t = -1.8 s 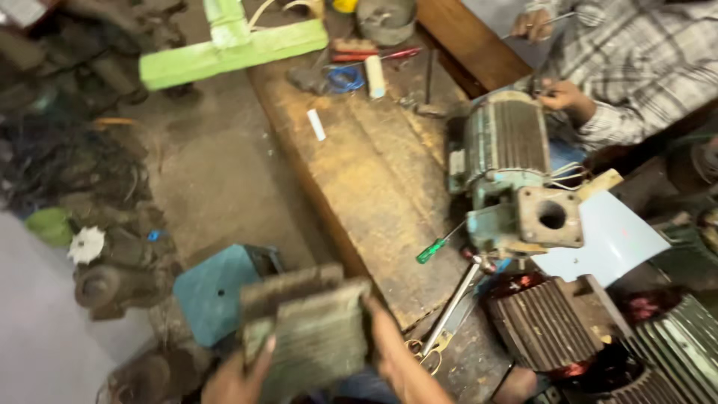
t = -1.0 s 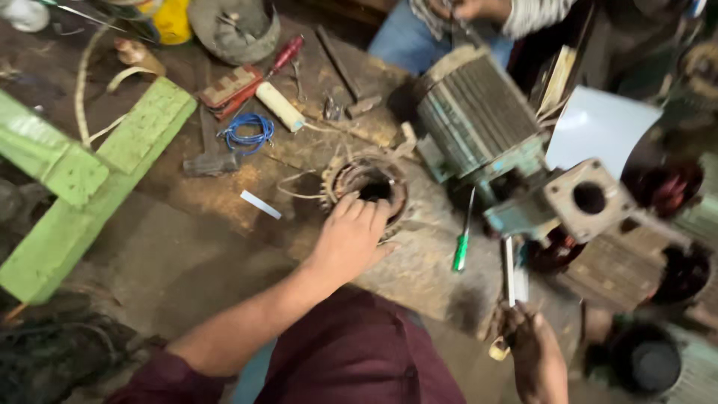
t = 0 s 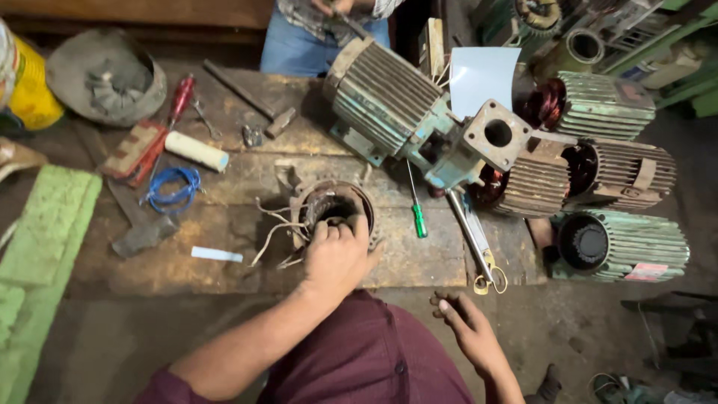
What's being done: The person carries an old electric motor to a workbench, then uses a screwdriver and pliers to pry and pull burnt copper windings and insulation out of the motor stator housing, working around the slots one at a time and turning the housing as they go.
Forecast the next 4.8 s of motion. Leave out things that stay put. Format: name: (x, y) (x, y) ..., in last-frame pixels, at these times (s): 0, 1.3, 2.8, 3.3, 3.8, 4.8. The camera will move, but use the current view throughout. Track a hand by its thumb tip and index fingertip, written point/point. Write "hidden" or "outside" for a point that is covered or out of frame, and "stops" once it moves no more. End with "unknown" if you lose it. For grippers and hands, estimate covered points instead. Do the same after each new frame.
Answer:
long green-handled screwdriver: (415, 202) (415, 202) (415, 202) (418, 197) (458, 260) (472, 279)
left hand: (383, 245)/(356, 221) (357, 239)/(336, 227) (328, 279)/(330, 234) (340, 269)/(327, 228) (266, 245)/(273, 247) (348, 180)/(336, 173)
right hand: (443, 306)/(437, 300) (442, 325)/(444, 313) (441, 291)/(447, 274) (407, 215)/(409, 194) (471, 295)/(470, 276) (561, 348)/(513, 299)

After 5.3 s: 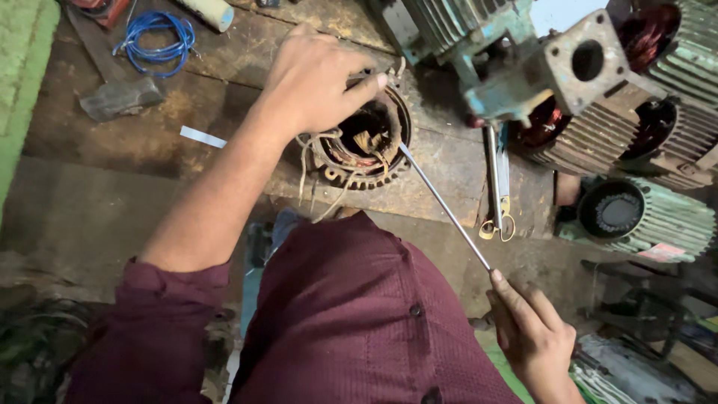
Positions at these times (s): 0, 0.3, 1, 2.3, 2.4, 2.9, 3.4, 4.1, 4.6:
finned motor stator housing with burnt windings: (359, 126) (353, 123) (350, 118) (342, 118) (332, 120) (338, 121) (346, 120) (351, 123) (353, 128)
long green-handled screwdriver: (466, 236) (486, 237) (473, 208) (478, 222) (476, 228) (458, 217) (419, 238) (397, 235) (401, 245)
left hand: (384, 83)/(368, 72) (373, 74)/(360, 65) (370, 75)/(356, 62) (391, 175)/(361, 133) (362, 178)/(349, 142) (363, 193)/(356, 143) (363, 193)/(382, 144) (370, 200)/(385, 152) (371, 201)/(386, 156)
right hand: (490, 298)/(493, 271) (543, 313)/(528, 272) (513, 274)/(507, 239) (534, 283)/(509, 243) (517, 280)/(507, 243) (513, 299)/(507, 258) (471, 356)/(457, 289) (408, 327)/(423, 273) (412, 337)/(422, 285)

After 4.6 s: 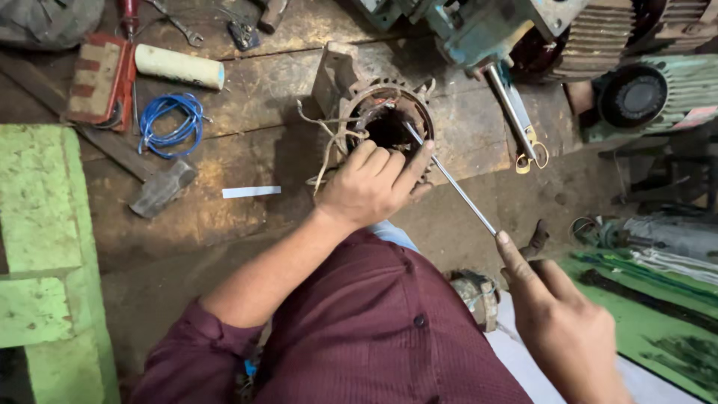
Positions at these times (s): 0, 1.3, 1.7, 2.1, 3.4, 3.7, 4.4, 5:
long green-handled screwdriver: (476, 211) (479, 222) (521, 194) (476, 168) (543, 126) (522, 113) (468, 161) (499, 137)
left hand: (429, 184)/(429, 139) (419, 189)/(408, 144) (371, 175)/(373, 157) (411, 178)/(397, 183) (415, 170)/(382, 154) (402, 166)/(381, 149) (397, 152)/(377, 145) (424, 197)/(418, 180)
right hand: (513, 286)/(504, 238) (518, 301)/(516, 262) (538, 262)/(548, 230) (498, 213)/(498, 186) (632, 130)/(598, 110) (610, 107)/(570, 94) (517, 182)/(509, 164) (550, 172)/(545, 150)

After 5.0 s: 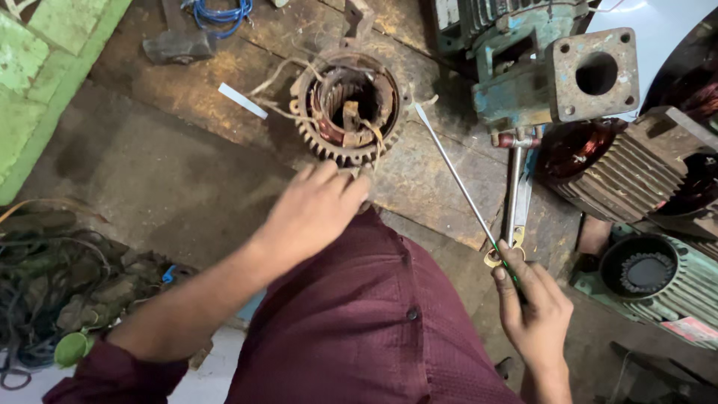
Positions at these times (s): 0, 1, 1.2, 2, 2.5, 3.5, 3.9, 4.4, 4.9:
finned motor stator housing with burnt windings: (350, 107) (341, 97) (345, 99) (346, 102) (344, 102) (352, 100) (341, 93) (344, 97) (350, 105)
long green-handled screwdriver: (472, 204) (472, 177) (457, 153) (461, 211) (446, 216) (427, 236) (432, 231) (418, 247) (427, 248)
left hand: (357, 196)/(363, 179) (367, 131)/(354, 119) (378, 139)/(360, 122) (358, 126)/(354, 122) (354, 117)/(353, 107) (345, 159)/(352, 145) (310, 104)/(329, 96) (325, 166)/(335, 123) (319, 115)/(338, 111)
right hand: (497, 269)/(504, 244) (513, 226)/(508, 205) (481, 221)/(483, 198) (477, 273)/(486, 249) (468, 279)/(475, 254) (432, 303)/(445, 279) (427, 301)/(442, 278) (403, 311)/(419, 294) (411, 314)/(427, 297)

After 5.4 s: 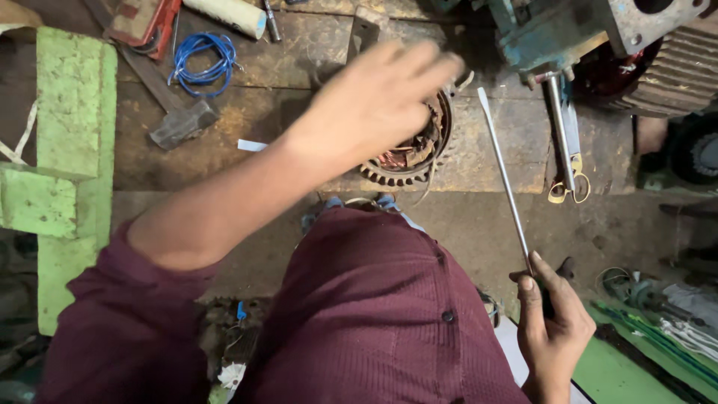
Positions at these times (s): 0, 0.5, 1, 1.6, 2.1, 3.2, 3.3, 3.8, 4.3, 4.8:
long green-handled screwdriver: (514, 210) (516, 208) (508, 206) (513, 177) (518, 168) (515, 165) (515, 168) (495, 176) (483, 171) (474, 149)
left hand: (390, 113)/(389, 109) (385, 141)/(388, 140) (407, 134)/(383, 125) (351, 84)/(379, 109) (414, 134)/(394, 149) unknown
right hand: (528, 276)/(537, 256) (528, 274)/(538, 254) (523, 271)/(531, 252) (536, 240)/(542, 219) (543, 226)/(548, 206) (542, 220)/(545, 201) (541, 223)/(545, 205) (510, 208)/(515, 192) (491, 193)/(495, 178) (484, 175)/(488, 155)

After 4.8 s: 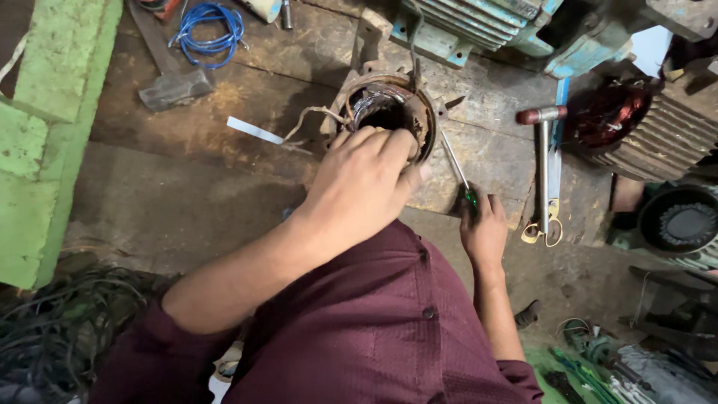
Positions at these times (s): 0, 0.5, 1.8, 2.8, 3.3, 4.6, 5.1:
finned motor stator housing with burnt windings: (384, 121) (383, 120) (377, 130) (373, 132) (364, 130) (384, 132) (383, 124)
long green-handled screwdriver: (461, 176) (502, 188) (450, 148) (450, 154) (456, 151) (451, 137) (458, 166)
left hand: (427, 157)/(403, 152) (422, 143)/(388, 151) (316, 175)/(305, 162) (336, 163)/(315, 184) (302, 176)/(288, 182) (350, 181)/(368, 157) (384, 188)/(411, 164)
right hand: (466, 203)/(473, 185) (510, 249)/(522, 225) (462, 191)/(467, 168) (458, 183)/(462, 160) (459, 176)/(465, 152) (427, 200)/(440, 174) (459, 196)/(473, 178)

